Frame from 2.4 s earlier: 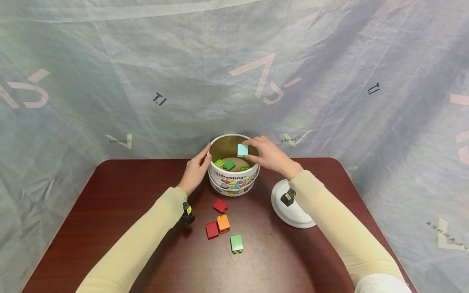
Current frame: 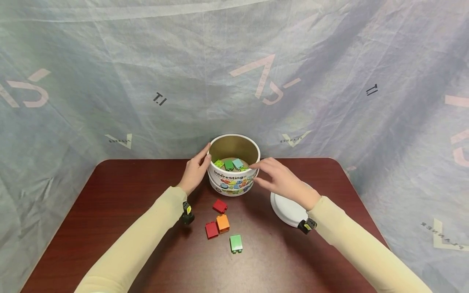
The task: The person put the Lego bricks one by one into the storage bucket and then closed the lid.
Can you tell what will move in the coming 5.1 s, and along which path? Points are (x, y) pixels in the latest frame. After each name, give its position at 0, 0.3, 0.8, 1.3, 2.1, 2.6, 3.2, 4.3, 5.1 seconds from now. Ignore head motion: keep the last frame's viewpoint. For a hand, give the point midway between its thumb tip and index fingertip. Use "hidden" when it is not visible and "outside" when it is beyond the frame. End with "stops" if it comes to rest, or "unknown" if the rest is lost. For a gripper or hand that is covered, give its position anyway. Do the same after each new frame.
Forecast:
right hand: (253, 175) (253, 183) (251, 197) (247, 213) (243, 230) (241, 236) (239, 239) (237, 245) (236, 246)

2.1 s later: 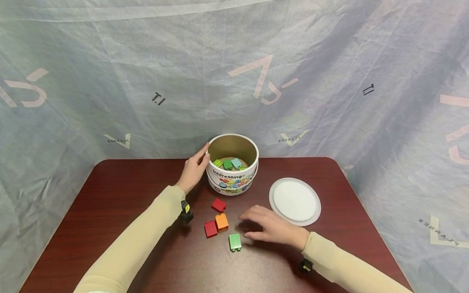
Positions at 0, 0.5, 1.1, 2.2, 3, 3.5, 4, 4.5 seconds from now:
green Lego brick: (235, 242) (235, 242) (235, 242) (235, 242) (235, 242) (238, 236) (238, 225) (239, 208)
right hand: (242, 229) (240, 234) (238, 238) (236, 244) (235, 244) (239, 238) (240, 226) (241, 208)

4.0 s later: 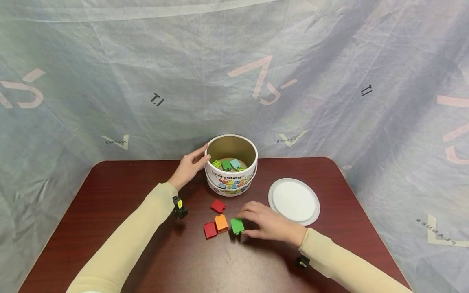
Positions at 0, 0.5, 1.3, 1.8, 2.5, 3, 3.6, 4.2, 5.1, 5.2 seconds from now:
green Lego brick: (237, 226) (239, 209) (242, 174) (240, 156) hidden hidden hidden hidden hidden hidden
right hand: (239, 227) (241, 209) (244, 175) (243, 158) (239, 154) (243, 156) (244, 163) (239, 179) (233, 199) (232, 200)

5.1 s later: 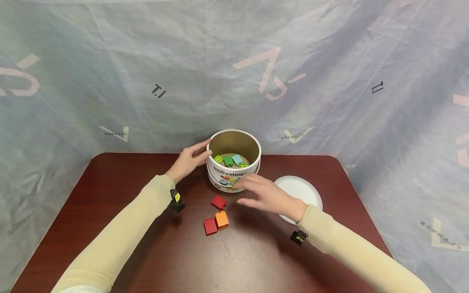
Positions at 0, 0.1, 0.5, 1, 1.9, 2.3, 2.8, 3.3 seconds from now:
right hand: (235, 197) (235, 198) (231, 209) (228, 217) (223, 221) (224, 220) (227, 221) (233, 219)

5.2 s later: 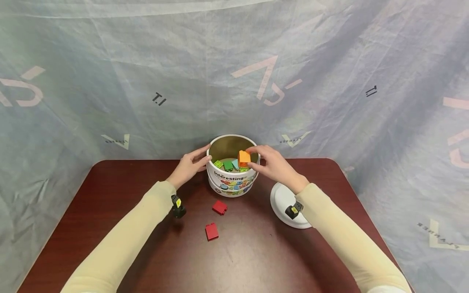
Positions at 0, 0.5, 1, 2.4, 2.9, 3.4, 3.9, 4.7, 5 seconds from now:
right hand: (247, 159) (249, 162) (251, 164) (247, 184) (235, 202) (225, 222) (218, 231) (212, 234) (214, 234)

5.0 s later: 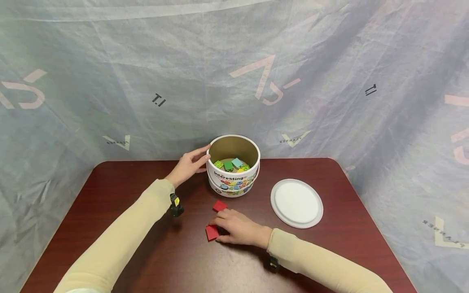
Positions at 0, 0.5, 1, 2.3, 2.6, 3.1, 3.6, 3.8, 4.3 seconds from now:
red Lego brick: (212, 233) (217, 231) (219, 230) (231, 217) (236, 206) (242, 189) (245, 167) (245, 159) (245, 158)
right hand: (213, 233) (221, 233) (217, 230) (232, 217) (237, 206) (242, 189) (246, 168) (247, 160) (246, 160)

